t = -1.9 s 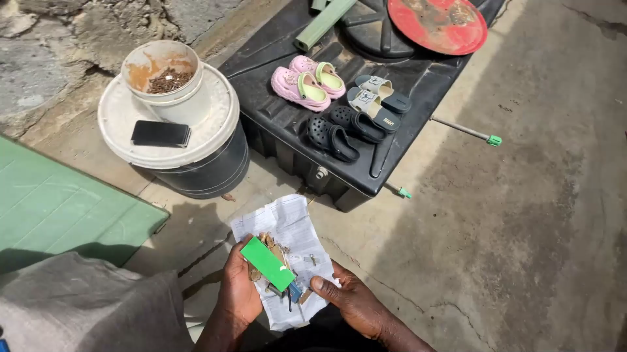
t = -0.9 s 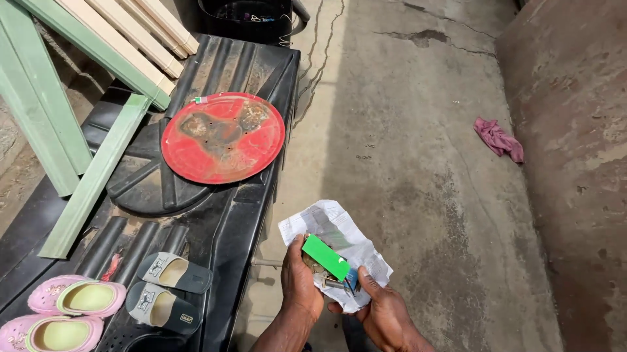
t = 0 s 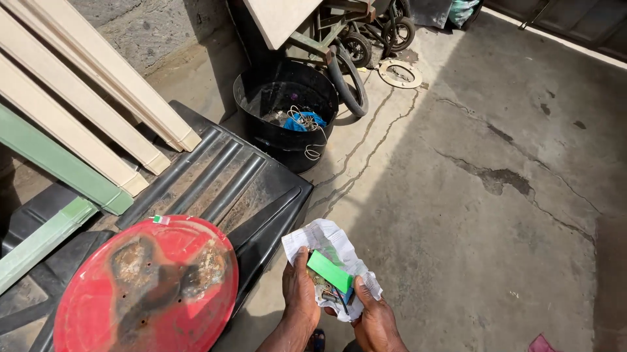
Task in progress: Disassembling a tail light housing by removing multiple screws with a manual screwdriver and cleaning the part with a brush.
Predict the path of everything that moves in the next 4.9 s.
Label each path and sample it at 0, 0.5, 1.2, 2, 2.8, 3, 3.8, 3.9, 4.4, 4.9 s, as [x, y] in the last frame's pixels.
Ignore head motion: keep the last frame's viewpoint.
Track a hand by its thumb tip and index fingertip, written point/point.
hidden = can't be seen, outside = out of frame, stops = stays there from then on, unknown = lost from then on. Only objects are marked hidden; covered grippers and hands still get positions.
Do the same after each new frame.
white paper sheet: [331, 259] [361, 126] [329, 109] [318, 118] [339, 98] [344, 110] [279, 295] outside outside outside
bunch of scraps with green plastic piece: [330, 276] [363, 124] [331, 102] [304, 110] [305, 113] [305, 113] hidden hidden hidden hidden
left hand: [303, 248]/[309, 243] [339, 121]/[339, 123] [319, 114]/[323, 118] [299, 124]/[308, 134] [336, 94]/[335, 99] [331, 118]/[317, 127] [278, 330]/[259, 328] outside outside outside
right hand: [357, 274]/[347, 266] [376, 120]/[367, 123] [339, 99]/[336, 105] [319, 110]/[323, 117] [342, 90]/[341, 99] [354, 94]/[353, 103] [283, 291]/[269, 288] [274, 344]/[260, 341] outside outside

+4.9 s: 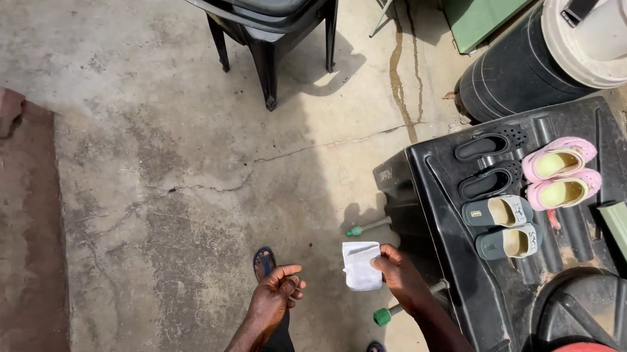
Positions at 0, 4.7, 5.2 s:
white paper sheet: [362, 266] outside outside
right hand: [372, 267]/[366, 264] outside unknown

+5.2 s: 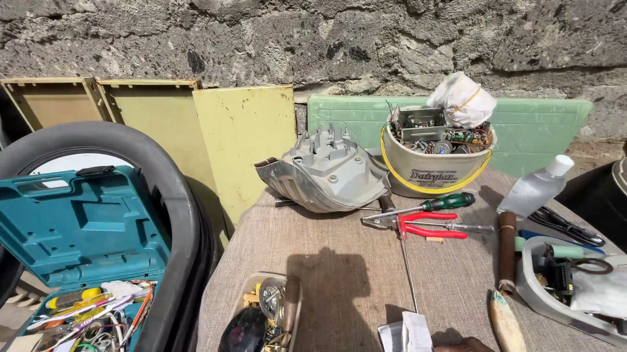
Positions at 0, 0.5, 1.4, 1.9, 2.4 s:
white paper sheet: [421, 346] [414, 348] outside outside hidden
grey tail light housing: [323, 174] [323, 174] [303, 181] [325, 263] outside

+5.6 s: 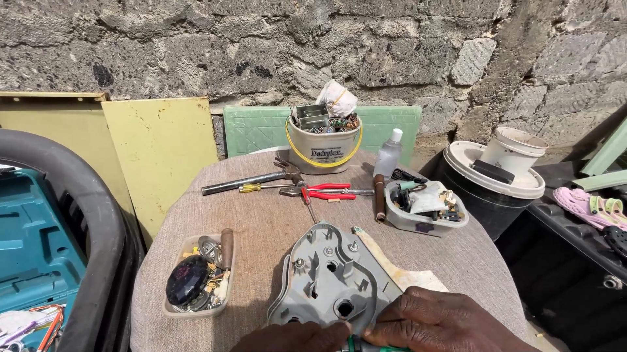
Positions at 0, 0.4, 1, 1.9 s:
green and black screwdriver: [382, 347] outside [435, 316] [413, 340]
steel screwdriver shaft: hidden [356, 341] [262, 251] [273, 287]
left hand: [335, 342]/[345, 321] [259, 339]/[283, 311] [267, 256]/[278, 245] [308, 295]/[320, 290]
right hand: outside/[364, 328] outside/[470, 333] [426, 324]/[409, 292] [412, 333]/[396, 315]

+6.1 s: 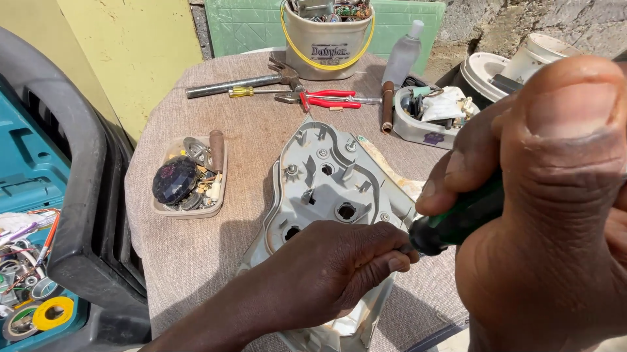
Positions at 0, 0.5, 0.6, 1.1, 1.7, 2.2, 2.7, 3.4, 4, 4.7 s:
green and black screwdriver: [460, 217] [425, 276] [421, 260] [482, 182] [436, 164] [460, 166] [453, 179] [463, 198] [480, 163] [609, 161]
left hand: [403, 261]/[408, 262] [399, 286]/[411, 277] [398, 280]/[400, 275] [396, 266]/[396, 259] [398, 255]/[386, 258] [418, 264]/[411, 229] [446, 257]/[401, 211] [456, 270]/[438, 237] [473, 283]/[418, 195] [346, 272]/[337, 270]

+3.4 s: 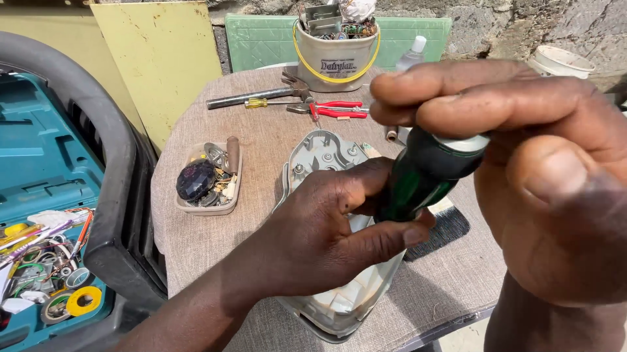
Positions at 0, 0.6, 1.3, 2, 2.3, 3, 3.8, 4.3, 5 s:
green and black screwdriver: [426, 176] [446, 152] [556, 150] [513, 142] [507, 143] [470, 104] [451, 101] [451, 99] [453, 96]
steel screwdriver shaft: hidden hidden [454, 220] [437, 208] [424, 204] [403, 174] [397, 170] [400, 169] [404, 166]
left hand: [423, 236]/[413, 214] [446, 255]/[405, 185] [347, 264]/[339, 262] [356, 264]/[345, 257] [351, 265]/[361, 260] [351, 261]/[358, 260] [331, 183]/[330, 181] [284, 141]/[287, 139] [299, 130]/[306, 121]
right hand: [443, 165]/[465, 85] [444, 141]/[480, 44] outside [552, 81]/[571, 42] [561, 69]/[532, 81] [513, 24]/[522, 0] [492, 12]/outside [490, 16]/outside [470, 18]/[497, 1]

